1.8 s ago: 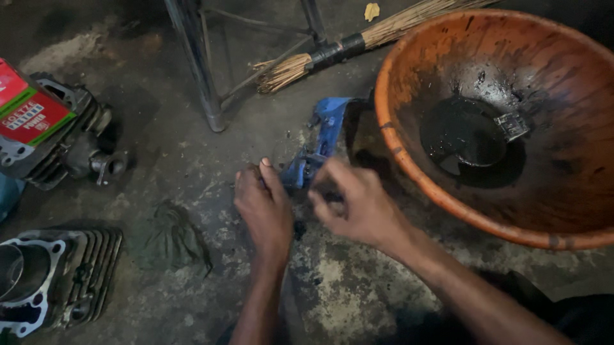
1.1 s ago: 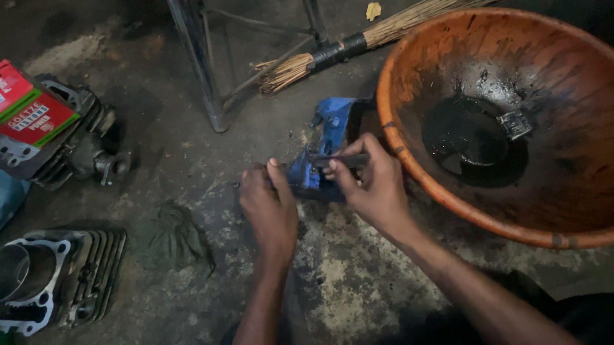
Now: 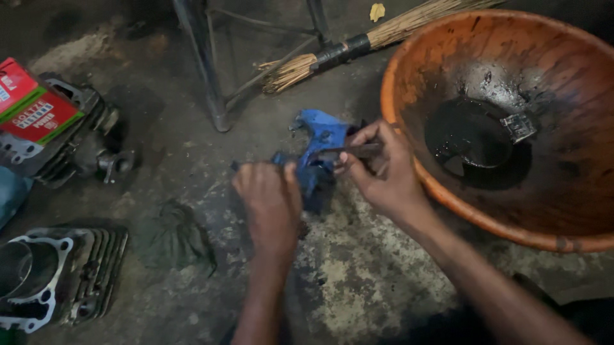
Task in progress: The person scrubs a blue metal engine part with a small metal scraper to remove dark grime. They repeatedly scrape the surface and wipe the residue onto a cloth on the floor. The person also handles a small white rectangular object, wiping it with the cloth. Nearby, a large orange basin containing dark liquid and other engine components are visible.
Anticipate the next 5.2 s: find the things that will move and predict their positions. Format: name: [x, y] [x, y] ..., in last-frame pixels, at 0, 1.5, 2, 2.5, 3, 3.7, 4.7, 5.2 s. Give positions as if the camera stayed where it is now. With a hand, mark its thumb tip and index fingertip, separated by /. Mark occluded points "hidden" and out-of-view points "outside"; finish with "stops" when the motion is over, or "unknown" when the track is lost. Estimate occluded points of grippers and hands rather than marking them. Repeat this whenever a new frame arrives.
small flat metal scraper: [349, 151] [340, 183] [351, 159] [342, 168] [344, 164] [345, 148] [327, 182] [350, 131]
dark green cloth rag: [174, 240] [174, 240] [174, 240] [174, 240] [174, 240] [171, 216] [291, 152] [206, 170]
left hand: [292, 165]/[283, 175] [315, 199]/[296, 169] [317, 196]/[298, 166] [317, 199]/[300, 169] [317, 200]/[301, 170] [201, 225]/[183, 220] [295, 142]/[284, 148] [171, 141]/[209, 168]
right hand: [342, 154]/[357, 144] [344, 194]/[344, 188] [344, 163]/[344, 160] [336, 161]/[335, 159] [344, 159]/[343, 161] [359, 137]/[341, 148] [309, 201]/[307, 196] [360, 131]/[357, 144]

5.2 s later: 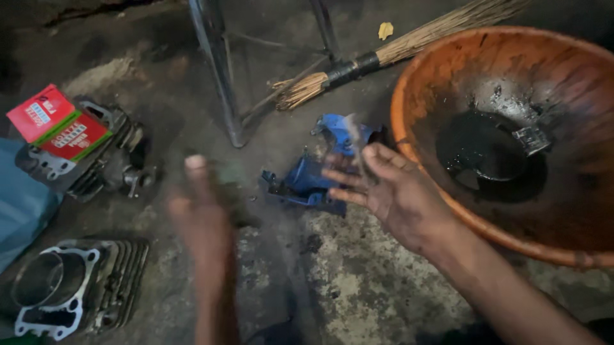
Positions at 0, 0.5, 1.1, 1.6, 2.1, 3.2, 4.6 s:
blue metal engine part: [317, 168] [317, 168] [317, 168] [329, 161] [326, 162] [328, 159] [302, 185]
small flat metal scraper: [358, 147] [374, 139] [379, 160] [359, 177] [358, 183] [353, 186] [365, 147]
dark green cloth rag: [223, 187] [340, 179] [203, 209] [207, 265] stops
left hand: [191, 160]/[225, 183] [346, 185]/[317, 167] [247, 205]/[219, 200] [336, 210]/[319, 177] [336, 210]/[327, 175] [334, 214]/[325, 181] [267, 182]/[271, 185]
right hand: [367, 147]/[365, 159] [372, 149]/[355, 154] [378, 165]/[380, 156] [356, 178]/[368, 175] [355, 183]/[364, 156] [356, 185]/[359, 163] [376, 151]/[386, 130]

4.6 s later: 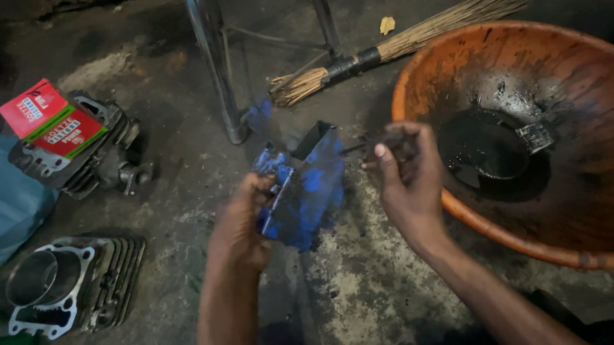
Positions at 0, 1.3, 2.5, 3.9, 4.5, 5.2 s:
blue metal engine part: [302, 184] [315, 183] [312, 185] [316, 189] [316, 180] [314, 186]
small flat metal scraper: [366, 147] [348, 170] [347, 166] [325, 185] [341, 174] [358, 162]
left hand: [267, 181]/[271, 184] [294, 170]/[303, 170] [292, 172]/[298, 168] [304, 175]/[310, 172] [294, 174]/[299, 171] [291, 175]/[290, 170]
right hand: [378, 150]/[387, 130] [348, 173]/[358, 156] [353, 165]/[364, 151] [331, 193]/[332, 169] [321, 205]/[314, 192] [367, 153]/[372, 130]

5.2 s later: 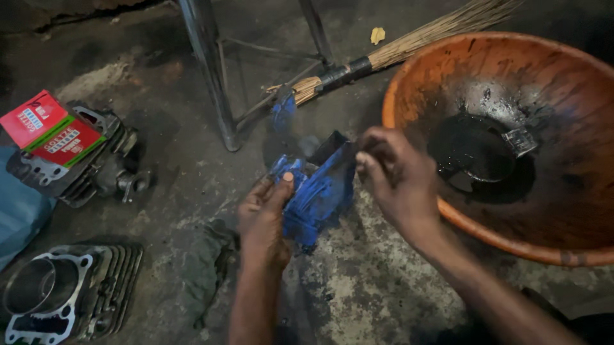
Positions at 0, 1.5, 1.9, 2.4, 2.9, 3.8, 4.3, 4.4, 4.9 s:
blue metal engine part: [309, 189] [309, 179] [301, 177] [286, 172] [286, 174] [286, 173] [293, 172] [294, 169] [289, 173]
small flat metal scraper: [351, 165] hidden [330, 195] [336, 182] [345, 173] [323, 203] [330, 206] [310, 218] [323, 215]
left hand: [286, 178]/[285, 173] [294, 177]/[291, 169] [275, 177]/[276, 174] [246, 179]/[260, 177] [243, 179]/[256, 174] [247, 183]/[258, 176] [256, 184]/[262, 175] [258, 184]/[264, 174] [250, 186]/[260, 176]
right hand: [360, 156]/[365, 134] [328, 203]/[310, 183] [333, 200]/[322, 183] [339, 183]/[340, 164] [349, 170]/[353, 150] [334, 207]/[336, 191] [336, 204]/[338, 194] [315, 217]/[322, 209] [332, 215]/[342, 210]

